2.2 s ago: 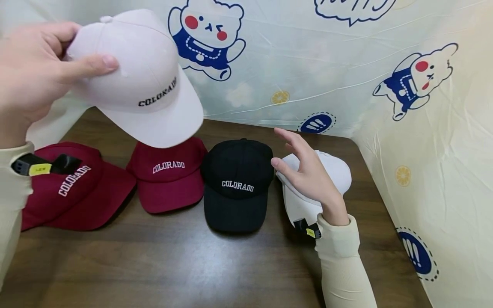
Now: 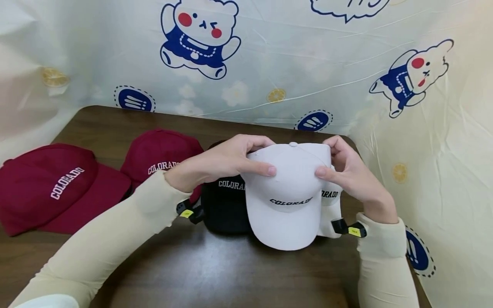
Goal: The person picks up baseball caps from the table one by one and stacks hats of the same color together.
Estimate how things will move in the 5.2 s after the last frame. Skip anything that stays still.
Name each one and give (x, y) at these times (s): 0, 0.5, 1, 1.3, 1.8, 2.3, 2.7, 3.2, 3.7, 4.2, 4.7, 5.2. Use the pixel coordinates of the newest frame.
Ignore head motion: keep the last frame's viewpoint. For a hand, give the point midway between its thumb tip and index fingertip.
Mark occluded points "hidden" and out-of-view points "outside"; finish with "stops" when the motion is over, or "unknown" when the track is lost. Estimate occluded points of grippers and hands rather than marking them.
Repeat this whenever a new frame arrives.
white Colorado baseball cap: (287, 192) (315, 202) (320, 199) (319, 194) (318, 192) stops
left hand: (272, 163) (309, 170) (314, 167) (308, 165) (303, 161) (302, 161) (302, 164) (289, 155) (224, 123) (163, 108) (141, 110) (130, 119)
right hand: (310, 162) (341, 177) (343, 178) (339, 175) (337, 170) (337, 167) (337, 165) (335, 155) (310, 147) (258, 139) (207, 137) (173, 144)

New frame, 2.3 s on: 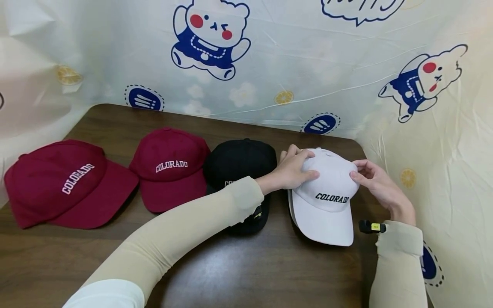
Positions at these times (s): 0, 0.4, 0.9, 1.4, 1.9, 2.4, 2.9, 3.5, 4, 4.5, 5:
maroon Colorado baseball cap: (170, 169) (170, 169) (170, 169) (170, 169) (170, 169) (170, 169) (170, 169) (170, 169) (169, 170) (163, 172) (159, 176)
left hand: (309, 163) (310, 166) (296, 157) (233, 123) (173, 108) (152, 109) (140, 117) (140, 134) (144, 144) (141, 142) (143, 147)
right hand: (344, 170) (344, 168) (343, 158) (318, 149) (266, 140) (216, 137) (182, 143) (178, 149) (183, 147) (180, 150) (175, 159)

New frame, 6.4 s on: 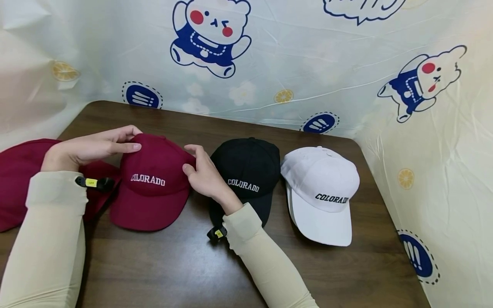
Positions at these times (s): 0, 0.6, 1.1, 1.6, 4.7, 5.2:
left hand: (134, 146) (131, 141) (136, 139) (124, 125) unknown
right hand: (176, 155) (174, 160) (174, 160) (174, 157) (163, 162) (165, 159)

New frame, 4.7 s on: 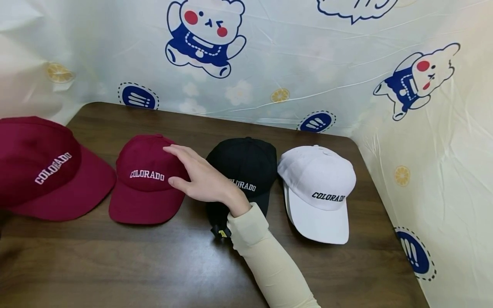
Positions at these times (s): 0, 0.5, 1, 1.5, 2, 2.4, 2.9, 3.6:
maroon Colorado baseball cap: hidden hidden hidden (132, 180) (143, 185) (148, 188) (146, 181) (146, 184)
right hand: (158, 163) (160, 160) (163, 148) (158, 151) (159, 166) (164, 157) (171, 152) (171, 158)

